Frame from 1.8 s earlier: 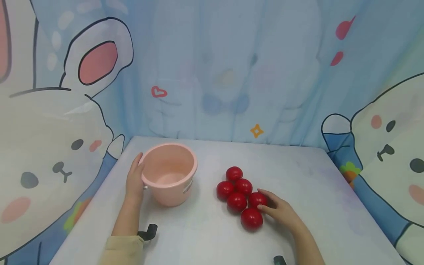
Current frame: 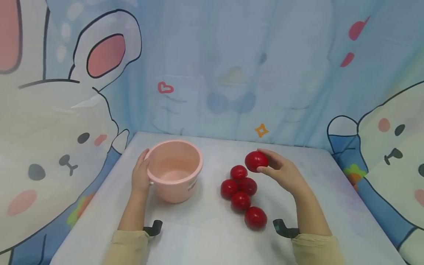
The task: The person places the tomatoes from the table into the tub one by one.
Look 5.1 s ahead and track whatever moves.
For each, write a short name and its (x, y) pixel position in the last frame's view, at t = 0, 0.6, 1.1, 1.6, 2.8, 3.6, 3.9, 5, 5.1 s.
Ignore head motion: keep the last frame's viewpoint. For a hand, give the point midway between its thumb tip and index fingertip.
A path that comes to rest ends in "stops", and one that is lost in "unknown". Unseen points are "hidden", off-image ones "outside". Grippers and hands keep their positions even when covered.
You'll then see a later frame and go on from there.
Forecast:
red tomato: (256, 161) (237, 152) (223, 148) (211, 145) (181, 153) (181, 161) (181, 164) (187, 173) (187, 173)
right hand: (267, 158) (248, 149) (234, 144) (221, 140) (189, 148) (186, 157) (186, 161) (192, 151) (194, 149)

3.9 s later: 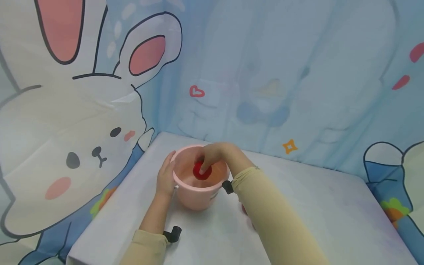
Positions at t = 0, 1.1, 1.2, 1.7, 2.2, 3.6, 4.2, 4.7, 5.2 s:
red tomato: (202, 171) (214, 182) stops
left hand: (188, 152) (187, 153) (187, 152) (188, 153) (188, 153) (187, 154) (193, 155) stops
right hand: (210, 169) (217, 159) (220, 158) (248, 155) (274, 163) (286, 202) stops

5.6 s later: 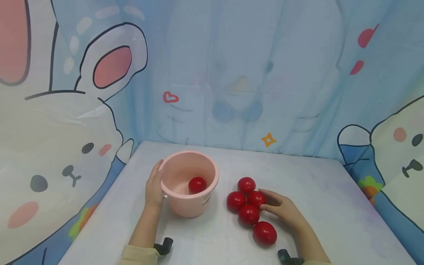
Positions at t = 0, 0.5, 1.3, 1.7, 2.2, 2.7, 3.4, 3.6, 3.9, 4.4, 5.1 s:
red tomato: (256, 199) (263, 191) (261, 171) (258, 161) (252, 149) (235, 147) (210, 145) (205, 144) (193, 147) (189, 157) (185, 168)
right hand: (269, 195) (277, 186) (275, 167) (274, 157) (268, 146) (250, 144) (226, 140) (220, 140) (208, 142) (200, 151) (194, 163)

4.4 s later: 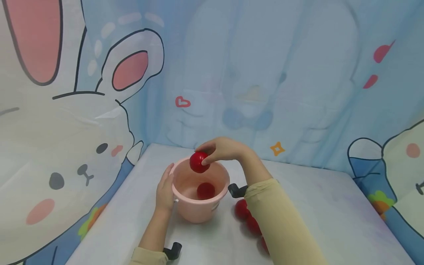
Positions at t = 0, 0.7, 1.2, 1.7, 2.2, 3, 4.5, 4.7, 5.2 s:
red tomato: (200, 162) (195, 173) (197, 180) (188, 194) hidden hidden hidden hidden hidden
red tomato: (264, 201) (264, 201) (264, 201) (264, 201) (264, 201) (264, 201) (264, 201) (268, 201) (273, 186)
right hand: (211, 157) (204, 169) (207, 175) (207, 174) (212, 162) (255, 161) (271, 195) (271, 195) (277, 182)

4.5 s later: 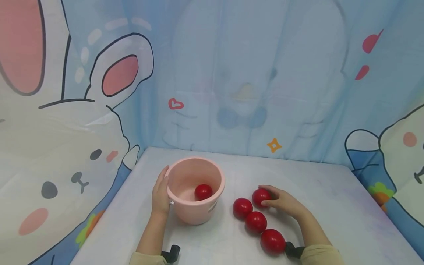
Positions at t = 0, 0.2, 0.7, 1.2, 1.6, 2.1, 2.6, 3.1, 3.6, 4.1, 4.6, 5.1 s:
red tomato: (262, 198) (262, 198) (265, 183) (264, 168) (259, 162) (243, 155) (221, 155) (208, 156) (199, 163) (195, 170) (192, 177) (195, 183)
right hand: (269, 192) (269, 192) (274, 179) (274, 165) (269, 158) (254, 151) (232, 151) (219, 153) (209, 159) (205, 167) (202, 175) (204, 181)

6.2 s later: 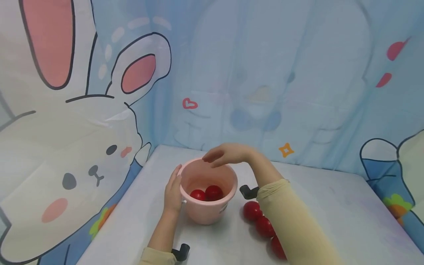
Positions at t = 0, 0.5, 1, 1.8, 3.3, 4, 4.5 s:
right hand: (219, 163) (240, 161) (254, 166) (263, 182) (284, 199) (292, 220) (290, 230)

